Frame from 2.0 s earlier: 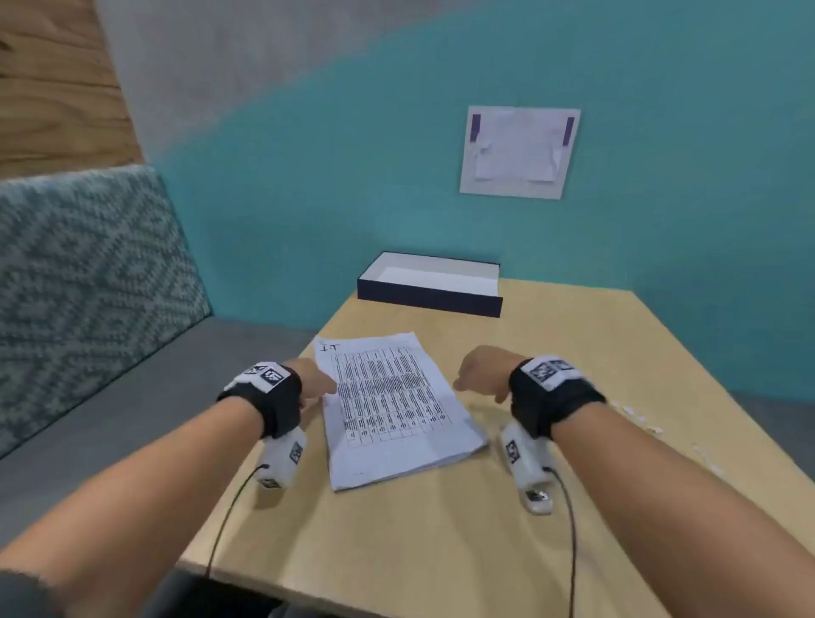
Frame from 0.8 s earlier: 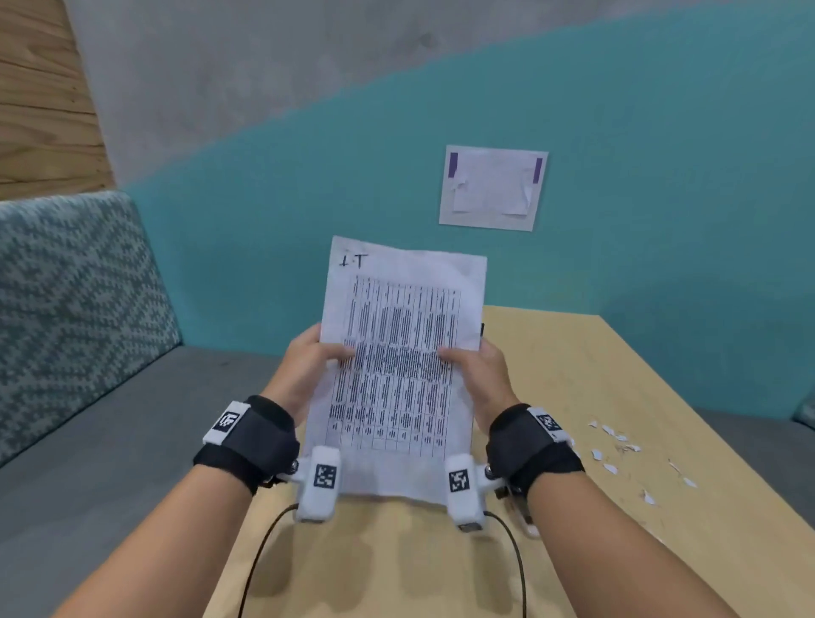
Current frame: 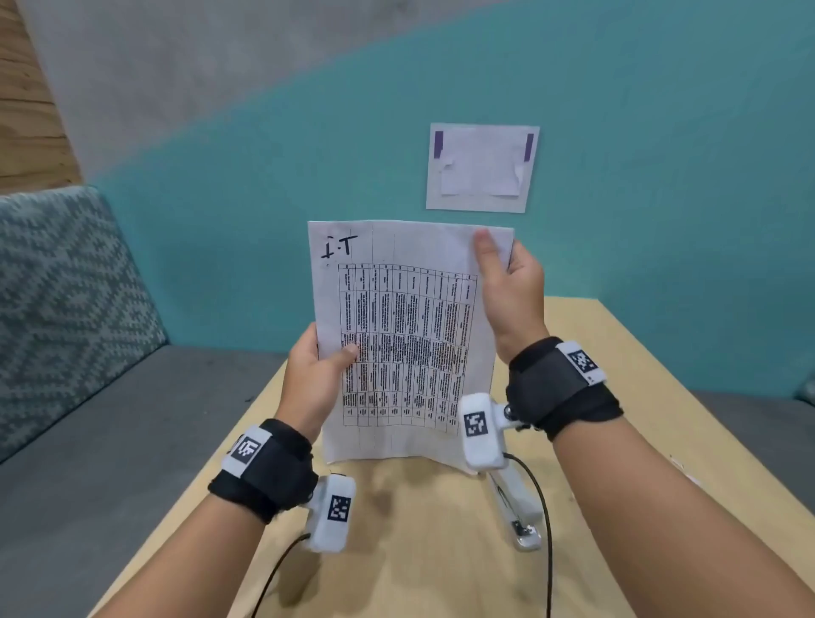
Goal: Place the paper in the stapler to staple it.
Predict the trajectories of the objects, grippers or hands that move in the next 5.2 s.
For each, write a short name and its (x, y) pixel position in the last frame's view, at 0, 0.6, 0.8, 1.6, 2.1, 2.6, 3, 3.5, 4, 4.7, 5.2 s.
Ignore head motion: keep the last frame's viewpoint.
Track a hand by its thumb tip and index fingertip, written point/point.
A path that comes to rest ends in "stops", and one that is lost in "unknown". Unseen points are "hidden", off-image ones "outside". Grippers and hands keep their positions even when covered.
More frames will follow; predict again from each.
stack of printed paper sheets: (405, 342) (412, 333) (423, 342) (430, 335) (433, 332) (435, 344) (432, 345) (429, 341) (431, 339) (426, 341) (424, 341)
gray stapler: (513, 503) (513, 503) (513, 503) (511, 516) (431, 470) (361, 332) (311, 161) (340, 152) (349, 163) (311, 179) (310, 185)
left hand: (350, 347)/(349, 320) (356, 344)/(355, 320) (364, 353)/(333, 330) (523, 479)/(499, 490) (463, 458)/(442, 444) (378, 273)/(384, 309) (309, 97)/(314, 139) (378, 107)/(363, 144) (387, 114)/(373, 165) (251, 122)/(306, 181) (261, 133)/(312, 190)
right hand: (479, 230)/(471, 243) (493, 228)/(478, 236) (507, 247)/(493, 253) (512, 247)/(494, 254) (512, 245)/(494, 250) (511, 245)/(493, 253) (503, 244)/(486, 249) (468, 251)/(465, 273) (489, 242)/(484, 267) (502, 235)/(486, 234) (501, 237)/(483, 244)

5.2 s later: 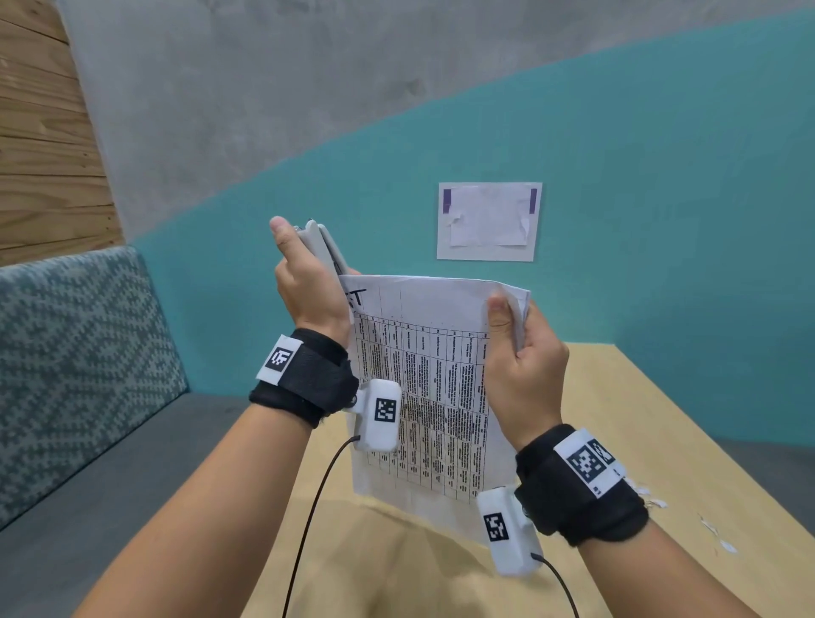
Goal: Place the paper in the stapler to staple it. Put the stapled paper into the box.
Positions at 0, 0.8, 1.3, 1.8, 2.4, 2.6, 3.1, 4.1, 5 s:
stack of printed paper sheets: (429, 400) (428, 400) (435, 406) (433, 407) (447, 414) (457, 407) (471, 410) (455, 330) (438, 295)
gray stapler: (323, 254) (320, 254) (337, 274) (328, 259) (330, 303) (341, 376) (356, 484) (349, 480) (349, 480)
left hand: (281, 214)/(325, 260) (273, 211)/(316, 261) (297, 225)/(329, 265) (289, 217)/(321, 266) (305, 245)/(324, 282) (347, 338)/(346, 350) (383, 462)/(359, 454) (390, 293)/(390, 282) (337, 273)/(350, 272)
right hand: (499, 300)/(483, 305) (497, 304)/(482, 301) (499, 302)/(487, 305) (501, 312)/(487, 304) (527, 302)/(510, 306) (532, 297)/(517, 309) (541, 299)/(526, 314) (524, 311)/(524, 314) (522, 323)/(519, 331)

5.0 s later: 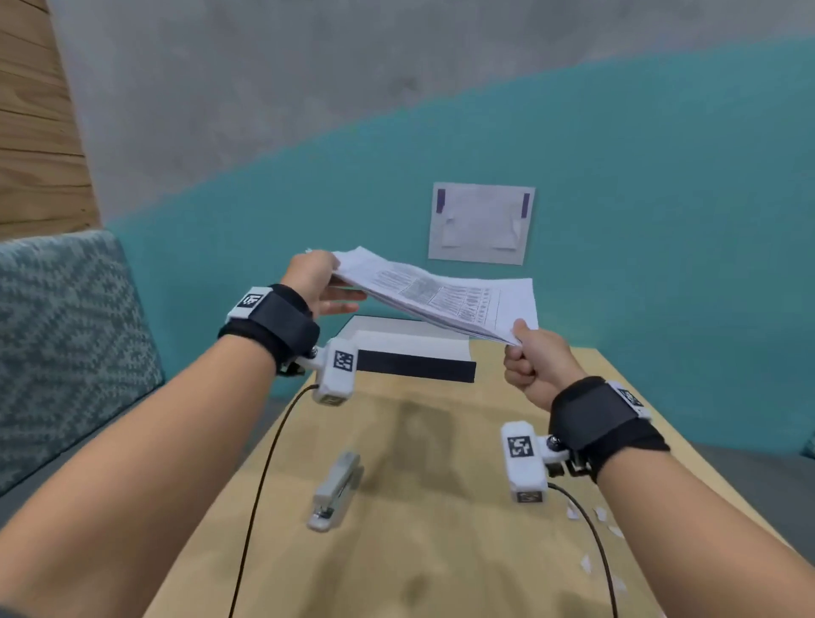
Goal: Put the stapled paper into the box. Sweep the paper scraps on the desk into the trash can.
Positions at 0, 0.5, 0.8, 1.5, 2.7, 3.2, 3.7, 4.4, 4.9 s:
stack of printed paper sheets: (436, 294) (421, 324) (416, 341) stops
left hand: (334, 267)/(347, 267) (350, 314)/(358, 312) (358, 327)/(363, 329) (373, 345)/(363, 347) unknown
right hand: (518, 325)/(514, 333) (488, 337)/(485, 334) (479, 345)/(473, 343) (459, 354)/(464, 359) unknown

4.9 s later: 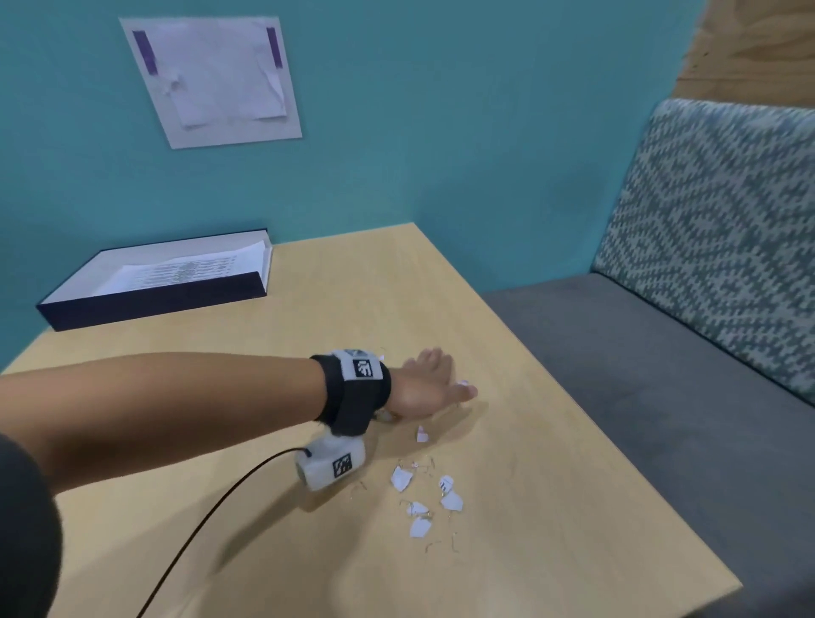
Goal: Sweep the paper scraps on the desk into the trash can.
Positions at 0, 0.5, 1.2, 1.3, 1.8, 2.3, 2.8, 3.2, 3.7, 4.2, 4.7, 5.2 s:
white paper scraps: (425, 479) (425, 479) (425, 479) hidden hidden hidden (468, 478) (482, 487) (500, 499) (521, 503) (553, 509) (553, 509)

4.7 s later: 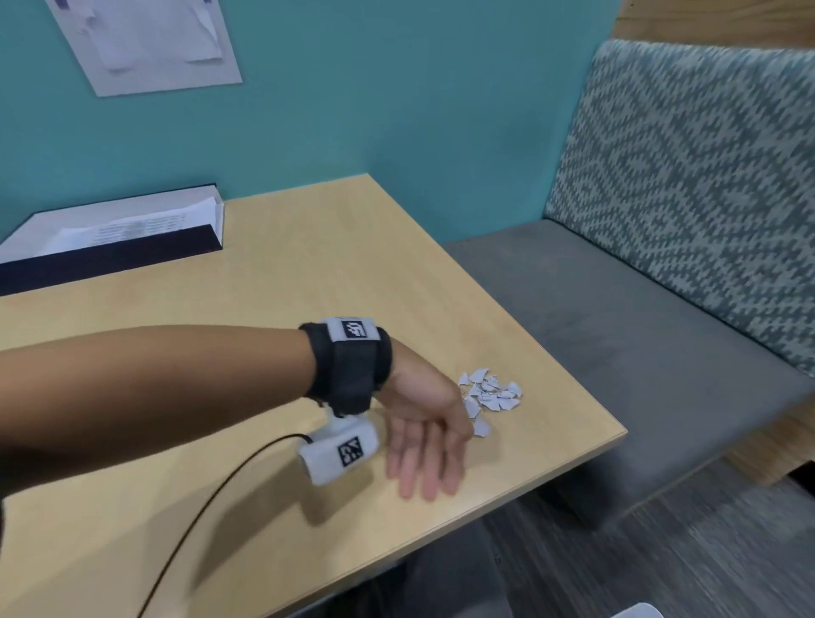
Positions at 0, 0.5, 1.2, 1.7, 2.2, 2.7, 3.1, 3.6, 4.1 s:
white paper scraps: (489, 396) (489, 396) (489, 396) (489, 396) (509, 392) (546, 397) (605, 432) hidden hidden
white plastic trash can: (638, 612) (615, 615) outside (595, 563) (610, 557) (620, 564) (637, 577) outside (617, 562)

